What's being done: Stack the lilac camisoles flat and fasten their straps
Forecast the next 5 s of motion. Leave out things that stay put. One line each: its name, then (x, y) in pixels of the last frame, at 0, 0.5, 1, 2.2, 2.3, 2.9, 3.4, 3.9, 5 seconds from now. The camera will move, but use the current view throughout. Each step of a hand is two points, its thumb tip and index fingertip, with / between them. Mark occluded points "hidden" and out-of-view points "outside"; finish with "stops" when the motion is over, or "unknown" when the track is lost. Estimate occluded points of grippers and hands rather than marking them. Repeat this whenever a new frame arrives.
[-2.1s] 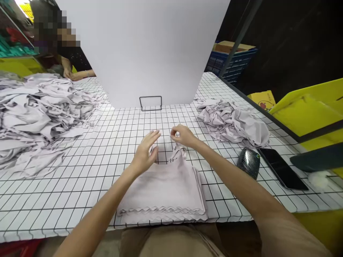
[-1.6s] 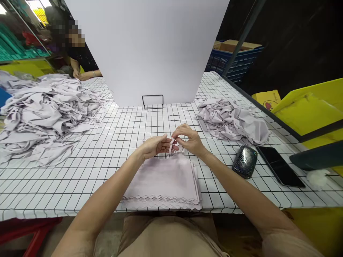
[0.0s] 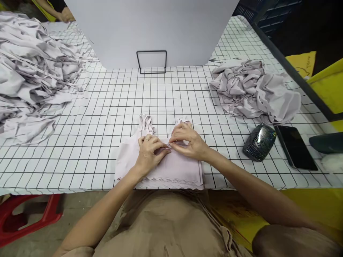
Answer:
left hand: (169, 148)/(167, 149) (168, 148)/(166, 151) (168, 148)/(166, 151) (168, 148)/(166, 151) (168, 148)/(165, 151) (168, 148)/(166, 151) (168, 150)/(165, 148) (162, 153)/(162, 138) (139, 165)/(129, 145)
right hand: (170, 142)/(170, 146) (169, 146)/(169, 151) (168, 147)/(169, 151) (168, 148)/(168, 151) (169, 147)/(170, 152) (171, 145)/(176, 151) (167, 120)/(177, 125) (176, 121)/(169, 118) (196, 162)/(199, 138)

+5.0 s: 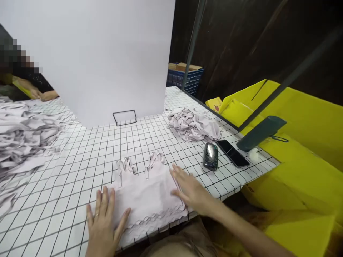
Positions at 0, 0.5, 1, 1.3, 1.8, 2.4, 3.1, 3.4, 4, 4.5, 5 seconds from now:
lilac camisole with scalloped hem: (208, 127) (203, 124) (166, 115) (140, 135) (137, 131) (128, 144) (134, 152) (141, 141) (129, 130) (123, 120) (157, 102)
right hand: (171, 185)/(169, 164) (193, 110)/(194, 111) (156, 88)/(157, 92) (149, 115)/(143, 109) (149, 112)/(149, 112) (124, 119)/(128, 130) (135, 131)/(140, 130) (147, 108)/(149, 113) (161, 123)/(166, 119) (151, 106)/(156, 104) unknown

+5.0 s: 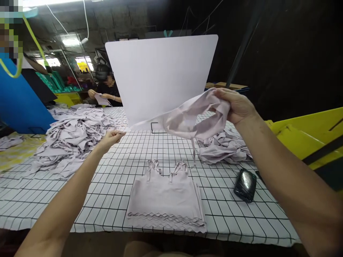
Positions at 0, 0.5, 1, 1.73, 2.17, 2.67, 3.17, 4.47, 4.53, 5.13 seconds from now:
lilac camisole with scalloped hem: (190, 119) (166, 135) (150, 147) (151, 154) (144, 151) (161, 139) (169, 126) (158, 143) (160, 139) (156, 144)
left hand: (129, 134)/(117, 140) (173, 132)/(175, 136) (156, 114)/(162, 116) (147, 122)/(154, 128) (150, 133)/(153, 134) (157, 167)/(163, 164) (162, 165)/(159, 157) unknown

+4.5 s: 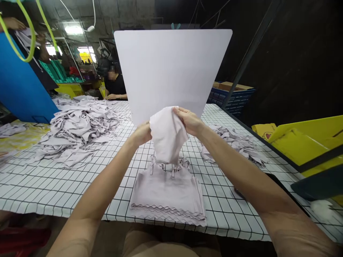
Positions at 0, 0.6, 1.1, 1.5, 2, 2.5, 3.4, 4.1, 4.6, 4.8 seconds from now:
lilac camisole with scalloped hem: (168, 134) (164, 139) (172, 128) (171, 125) (168, 111) (169, 135) (168, 187) (169, 192) (167, 187) (165, 185)
left hand: (158, 118)/(161, 122) (177, 124)/(171, 126) (155, 127)/(154, 128) (141, 122)/(134, 125) (140, 101)/(138, 98) (145, 132)/(143, 133) (139, 191)/(147, 190) (140, 145)/(145, 143) (141, 147)/(145, 148) (139, 153)/(142, 152)
right hand: (169, 107)/(169, 112) (170, 128)/(168, 125) (195, 105)/(194, 106) (206, 104)/(210, 105) (194, 107)/(198, 105) (192, 134)/(193, 135) (190, 210)/(185, 194) (156, 149)/(155, 152) (144, 142)/(145, 149) (144, 149)/(147, 152)

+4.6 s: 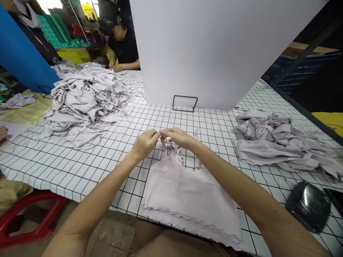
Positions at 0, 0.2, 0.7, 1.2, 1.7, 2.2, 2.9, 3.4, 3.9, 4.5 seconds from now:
left hand: (156, 135)/(161, 136) (154, 145)/(157, 143) (166, 158)/(164, 159) (171, 163)/(172, 168) (176, 171)/(176, 170) (179, 177)/(176, 178) (177, 177)/(175, 180) (177, 177)/(175, 181) (177, 177)/(175, 179) (175, 176)/(172, 176)
right hand: (160, 130)/(161, 138) (161, 141)/(164, 144) (167, 156)/(167, 160) (168, 159)/(164, 160) (178, 163)/(176, 166) (180, 172)/(180, 176) (178, 174)/(178, 178) (180, 174)/(182, 182) (176, 168)/(182, 173) (165, 140)/(170, 146)

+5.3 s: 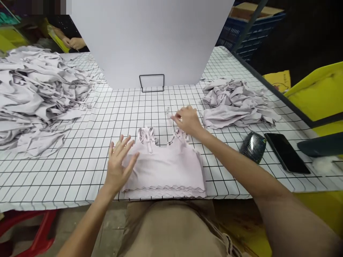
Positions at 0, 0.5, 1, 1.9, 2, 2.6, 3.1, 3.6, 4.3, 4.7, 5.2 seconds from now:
left hand: (136, 155)/(136, 141) (147, 162)/(151, 154) (167, 118)/(172, 126) (163, 124)/(158, 128) (159, 124)/(155, 128) (164, 139)/(165, 145) (164, 150)/(170, 152) (167, 148)/(172, 147) (178, 157)/(176, 159) stops
right hand: (171, 119)/(175, 122) (169, 112)/(169, 114) (171, 125)/(169, 130) (183, 114)/(178, 114) (181, 114)/(176, 114) (178, 116)/(175, 119) (177, 140)/(167, 130) (173, 144)/(174, 146) (179, 152)/(180, 155) (178, 153)/(179, 158) (177, 153)/(178, 158)

